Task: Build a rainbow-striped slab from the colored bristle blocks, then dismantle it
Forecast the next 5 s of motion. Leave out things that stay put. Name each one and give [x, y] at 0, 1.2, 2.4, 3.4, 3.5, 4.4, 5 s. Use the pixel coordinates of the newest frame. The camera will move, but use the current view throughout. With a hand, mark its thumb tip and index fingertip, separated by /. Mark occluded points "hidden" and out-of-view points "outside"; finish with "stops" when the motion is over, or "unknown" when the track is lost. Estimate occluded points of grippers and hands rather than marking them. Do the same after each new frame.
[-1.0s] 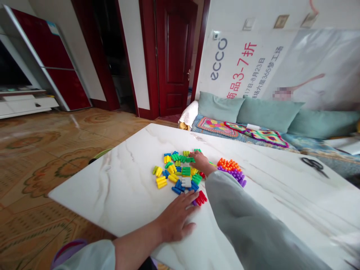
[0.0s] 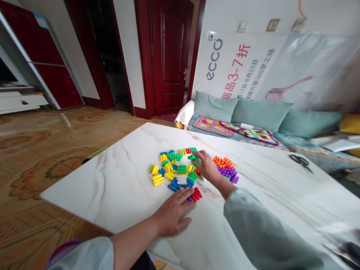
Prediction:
green bristle block: [192, 157] [201, 208] stops
green bristle block: hidden [207, 204] [235, 183] stops
green bristle block: [178, 157] [178, 157] [178, 157] [178, 157] [180, 156] [211, 176] [225, 181]
left hand: [189, 222]/[197, 205] [196, 209]/[200, 206] [189, 210]/[196, 192] [178, 158]/[176, 150] [181, 159]/[179, 153] [203, 177]/[211, 175] [195, 161]/[199, 155]
right hand: [193, 161]/[192, 156] [209, 210]/[207, 200] [237, 189]/[234, 191] [222, 193]/[220, 199] [222, 193]/[220, 199] [223, 194]/[219, 198] [222, 195]/[221, 200]

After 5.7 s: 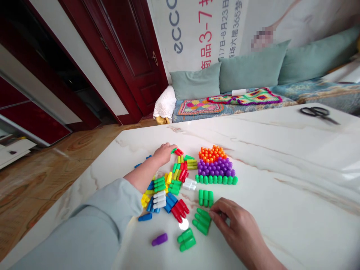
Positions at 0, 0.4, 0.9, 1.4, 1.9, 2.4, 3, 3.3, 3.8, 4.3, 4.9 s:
green bristle block: [202, 221] [202, 221] [202, 221] [202, 221] [202, 221] [202, 221] [202, 221] [202, 221] [202, 221] [202, 221] [195, 214]
green bristle block: [174, 150] [175, 158] [210, 206] [216, 204] [209, 207] [213, 199] [204, 197] [202, 193] [201, 186] stops
green bristle block: [175, 187] [175, 187] [175, 187] [175, 187] [179, 191] [183, 194] stops
red bristle block: [170, 158] [171, 164] [177, 181] [183, 199] stops
left hand: [168, 154]/[177, 148] [173, 165]/[179, 151] [203, 223]/[211, 199] [181, 232]/[182, 212] [175, 188]/[178, 176] [191, 213]/[189, 193] outside/[203, 255] outside/[203, 256] outside/[202, 256] outside/[195, 250] outside/[193, 249]
right hand: [211, 211]/[212, 218] [213, 206]/[212, 210] [211, 212]/[204, 197] [214, 203]/[217, 201] [210, 206]/[212, 203] [216, 199]/[214, 194] [210, 211]/[211, 216] [203, 217]/[195, 210] [203, 215]/[194, 204] [195, 242]/[183, 219] [200, 225]/[194, 218]

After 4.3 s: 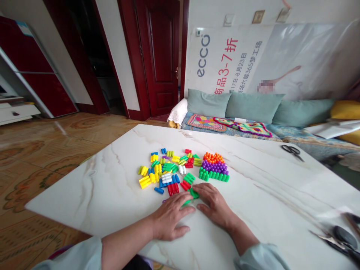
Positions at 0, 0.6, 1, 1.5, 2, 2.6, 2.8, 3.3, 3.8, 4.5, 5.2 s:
green bristle block: [194, 193] [198, 192] [197, 192] [199, 195] [217, 176] [216, 180] stops
green bristle block: [168, 167] [168, 167] [168, 167] [168, 167] [168, 167] [168, 167] [168, 167] [168, 167] [173, 168] [183, 175] [199, 187]
left hand: [187, 232]/[196, 211] [185, 229]/[195, 210] [185, 229]/[195, 210] [185, 230]/[196, 210] [185, 229]/[195, 211] [185, 229]/[195, 210] [186, 228]/[196, 211] [186, 229]/[196, 210] [174, 173]/[174, 163] [173, 170]/[178, 166] [203, 185]/[196, 183]
right hand: [198, 205]/[192, 189] [202, 196]/[198, 192] [200, 202]/[196, 183] [199, 198]/[198, 195] [223, 181]/[224, 174] [219, 184]/[220, 180] [217, 184]/[218, 189] [214, 188]/[211, 185] [214, 188]/[210, 191] [214, 187]/[210, 191] [204, 192]/[203, 187]

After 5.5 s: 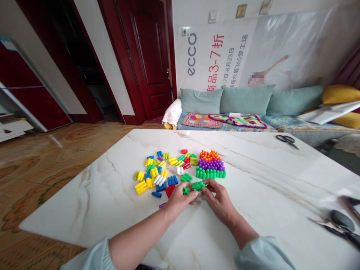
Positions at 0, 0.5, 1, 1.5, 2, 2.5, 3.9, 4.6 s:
green bristle block: [198, 185] [219, 181] [221, 178] stops
green bristle block: [187, 178] [187, 178] [187, 178] [187, 178] [187, 178] [187, 178] [187, 178] [189, 185]
green bristle block: [186, 191] hidden hidden hidden hidden [200, 189] [201, 178] [201, 178]
left hand: [198, 192]/[195, 189] [181, 191]/[191, 186] [183, 192]/[193, 189] [183, 192]/[193, 189] [195, 192]/[202, 180] [203, 192]/[205, 178] [198, 210]/[207, 202] [191, 196]/[195, 190]
right hand: [203, 188]/[202, 186] [224, 179]/[221, 176] [222, 181]/[224, 177] [228, 178]/[228, 175] [203, 191]/[202, 181] [200, 196]/[202, 191] [207, 186]/[205, 187] [206, 188]/[204, 191]

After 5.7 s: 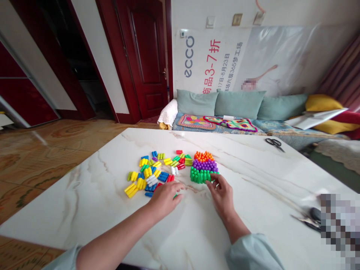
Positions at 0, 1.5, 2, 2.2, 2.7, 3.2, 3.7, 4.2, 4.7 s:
green bristle block: [176, 197] [181, 202] [199, 189] [217, 178] stops
left hand: [181, 196]/[185, 190] [175, 201]/[181, 199] [184, 214]/[189, 197] [183, 224]/[191, 206] unknown
right hand: [208, 181]/[209, 177] [190, 202]/[189, 190] [200, 191]/[199, 189] [218, 182]/[218, 180] [217, 183]/[219, 187] [196, 194]/[200, 202] [192, 199]/[196, 205] stops

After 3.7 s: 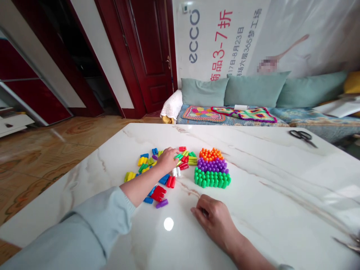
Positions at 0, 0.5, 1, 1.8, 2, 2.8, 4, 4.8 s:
green bristle block: [179, 157] hidden hidden hidden [183, 174] [186, 207] [185, 211] [185, 210]
green bristle block: [192, 154] [192, 154] [192, 154] [189, 154] [191, 173] [193, 202] [233, 187] [210, 191]
left hand: [176, 159]/[179, 155] [180, 160]/[182, 155] [184, 152]/[188, 149] [186, 155]/[190, 155] [191, 175]/[192, 170] [193, 206]/[197, 201] [191, 207]/[196, 209] [191, 207]/[197, 210]
right hand: [195, 208]/[200, 216] [195, 208]/[200, 215] [195, 209]/[199, 216] [195, 207]/[199, 214] [195, 204]/[196, 197] [199, 206]/[196, 202] [235, 189]/[237, 180] [214, 195]/[213, 191]

